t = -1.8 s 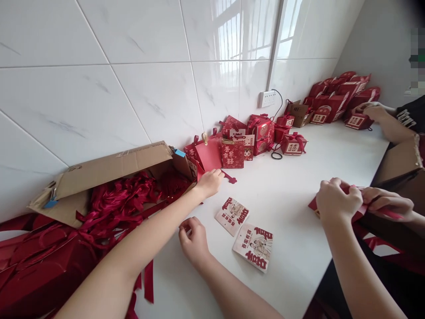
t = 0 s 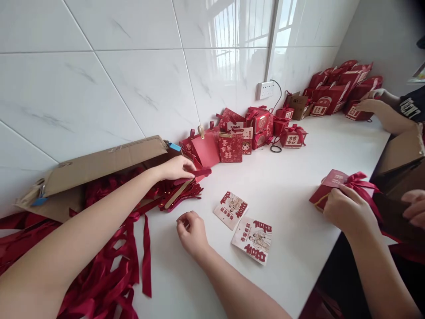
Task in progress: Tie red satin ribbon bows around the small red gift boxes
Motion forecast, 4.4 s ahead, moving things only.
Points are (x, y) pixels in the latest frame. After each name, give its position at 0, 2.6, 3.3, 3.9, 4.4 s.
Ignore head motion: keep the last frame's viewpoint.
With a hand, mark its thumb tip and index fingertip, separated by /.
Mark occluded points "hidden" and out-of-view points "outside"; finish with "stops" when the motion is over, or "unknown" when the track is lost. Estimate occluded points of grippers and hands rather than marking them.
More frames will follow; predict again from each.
white printed card: (230, 210) (230, 210) (235, 225) outside outside
small stack of white printed cards: (252, 239) outside outside outside outside
banded bundle of dark red straps: (184, 189) (155, 231) stops

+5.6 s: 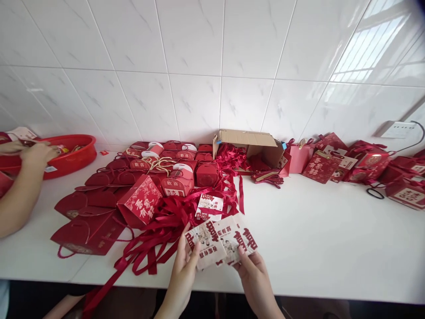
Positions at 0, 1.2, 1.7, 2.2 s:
white printed card: (238, 237) (281, 217) (249, 266) hidden
small stack of white printed cards: (207, 245) (283, 221) (247, 270) hidden
left hand: (200, 240)/(189, 225) (204, 232)/(208, 219) (214, 211)/(217, 199) (211, 209)/(216, 201)
right hand: (241, 247)/(235, 238) (284, 231)/(285, 222) (262, 264)/(261, 247) unknown

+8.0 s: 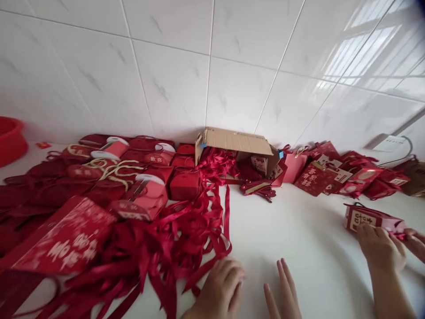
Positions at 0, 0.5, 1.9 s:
bunch of red satin ribbons: (163, 248) (164, 254) (119, 132)
left hand: (240, 284)/(249, 282) (151, 300)/(123, 277) (27, 112)/(59, 104)
right hand: (312, 248)/(327, 216) (208, 265)/(222, 220) (198, 254)/(199, 247)

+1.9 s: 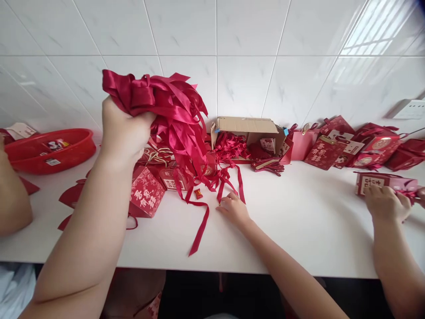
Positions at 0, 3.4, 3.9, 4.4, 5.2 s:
bunch of red satin ribbons: (169, 115) hidden (196, 224) (203, 228) (190, 209)
right hand: (219, 207)/(220, 204) (256, 236)/(260, 222) (251, 222)/(248, 212) (208, 194)/(207, 194) (230, 204)/(227, 194)

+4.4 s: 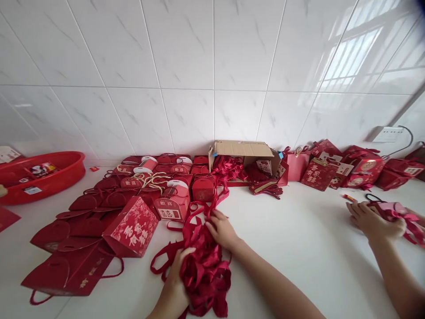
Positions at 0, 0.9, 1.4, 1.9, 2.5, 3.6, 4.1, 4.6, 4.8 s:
bunch of red satin ribbons: (203, 264) (188, 241) (200, 257) (213, 273) (232, 247) (259, 258) (240, 207) (230, 178) (225, 177)
single red satin ribbon: hidden hidden hidden hidden hidden hidden (230, 232) (221, 207) (220, 209)
small red gift box with cord handle: (204, 188) (204, 188) (204, 188) (205, 192) (207, 197) (204, 192) stops
left hand: (195, 269)/(192, 244) (184, 235)/(184, 237) unknown
right hand: (208, 224)/(206, 223) (233, 237)/(229, 224) (213, 217)/(208, 213) (224, 253)/(217, 246) (275, 253)/(256, 243) unknown

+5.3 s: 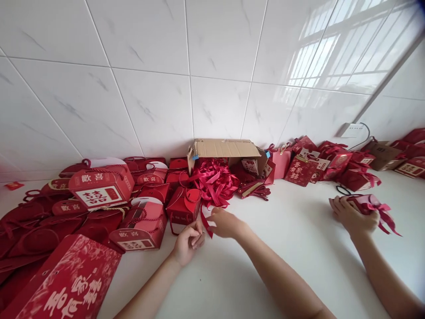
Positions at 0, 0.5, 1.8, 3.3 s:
single red satin ribbon: (205, 225) (212, 241) outside (219, 288)
left hand: (201, 234)/(199, 234) (218, 247)/(221, 237) unknown
right hand: (211, 230)/(206, 222) (232, 293)/(223, 264) outside (282, 299)/(269, 266)

